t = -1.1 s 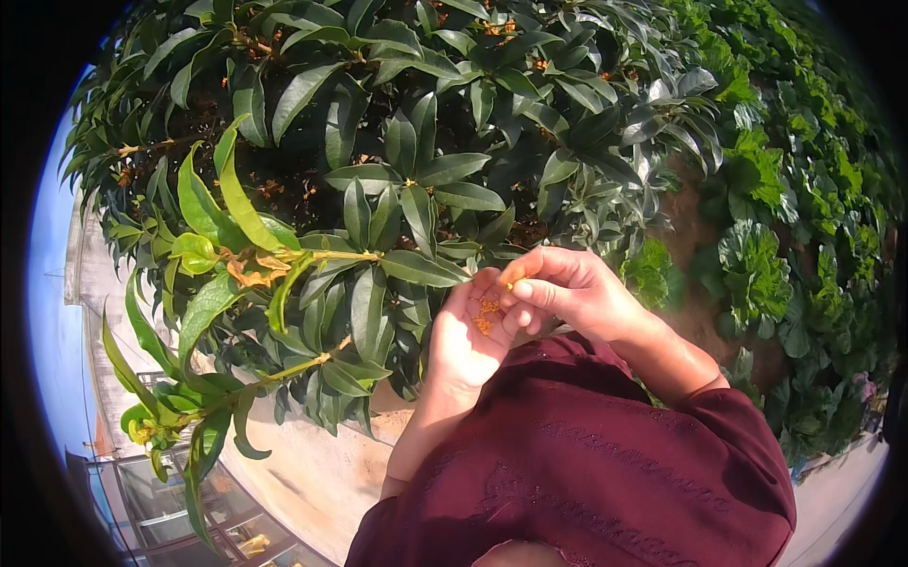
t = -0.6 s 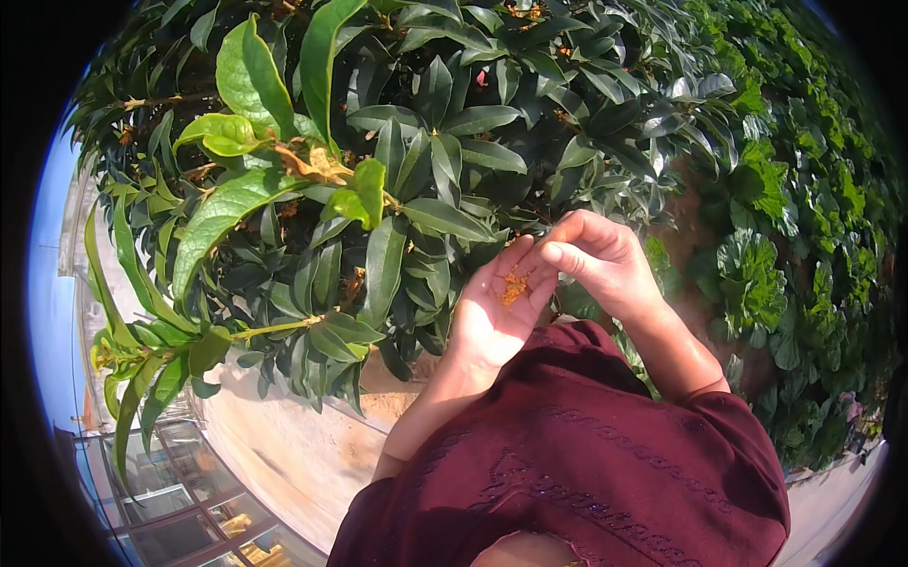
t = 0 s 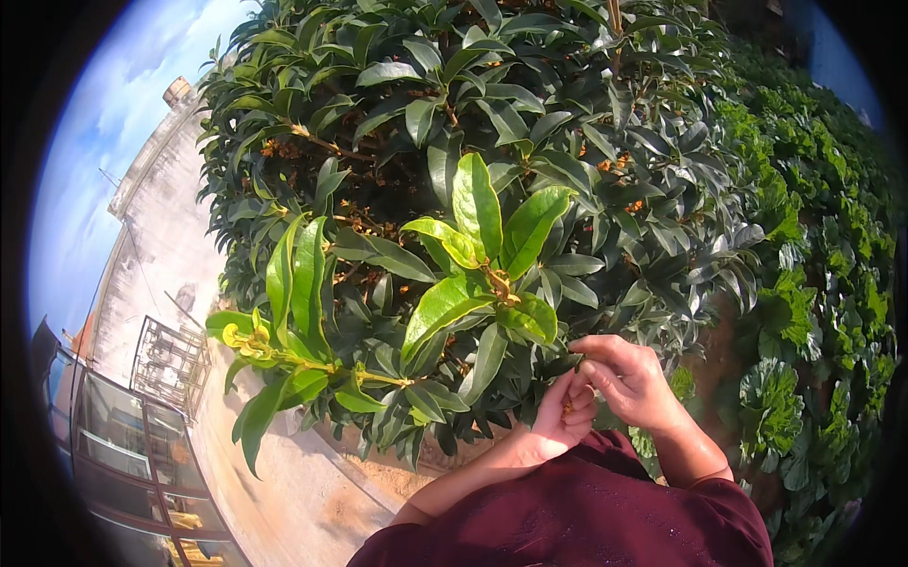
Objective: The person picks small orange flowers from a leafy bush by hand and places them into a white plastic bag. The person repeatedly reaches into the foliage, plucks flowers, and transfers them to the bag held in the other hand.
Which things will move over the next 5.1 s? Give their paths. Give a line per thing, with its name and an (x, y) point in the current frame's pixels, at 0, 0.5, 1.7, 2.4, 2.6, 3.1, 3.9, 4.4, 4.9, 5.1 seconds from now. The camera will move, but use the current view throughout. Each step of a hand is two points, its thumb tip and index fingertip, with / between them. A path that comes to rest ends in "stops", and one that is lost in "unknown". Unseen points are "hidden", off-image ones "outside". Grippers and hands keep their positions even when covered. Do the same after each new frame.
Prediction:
left hand: (571, 365)/(574, 391) (579, 373)/(572, 414) (515, 395)/(507, 437) (594, 411)/(571, 447) (600, 419)/(576, 451) (595, 405)/(577, 436) (761, 334)/(766, 355) (766, 262)/(773, 281) (753, 205)/(765, 217) (748, 201)/(762, 209)
right hand: (587, 366)/(580, 348) (634, 322)/(626, 337) (593, 303)/(572, 297) (808, 419)/(796, 416) (809, 446)/(805, 435) (755, 396)/(758, 383) (825, 346)/(820, 341) (816, 246)/(810, 248) (765, 161)/(760, 162) (738, 142)/(734, 142)

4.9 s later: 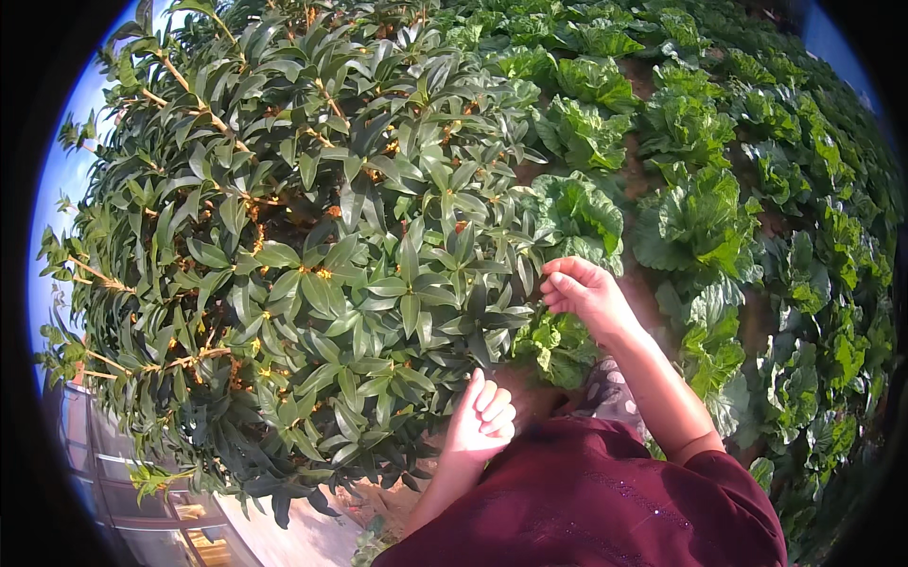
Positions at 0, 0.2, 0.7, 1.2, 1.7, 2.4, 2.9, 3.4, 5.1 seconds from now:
left hand: (475, 375)/(475, 408) (479, 359)/(485, 389) (496, 265)/(523, 284) (512, 277)/(542, 290) (519, 299)/(548, 311) (515, 333)/(539, 336) (507, 321)/(532, 320) (512, 320)/(537, 321) (432, 100)/(456, 112)
right hand: (557, 274)/(546, 273) (527, 218)/(518, 219) (494, 163)/(487, 168) (418, 5)/(403, 11) (387, 72)/(378, 77) (366, 100)/(359, 100) (366, 77)/(356, 85) (389, 108)/(389, 112) (398, 127)/(384, 128)

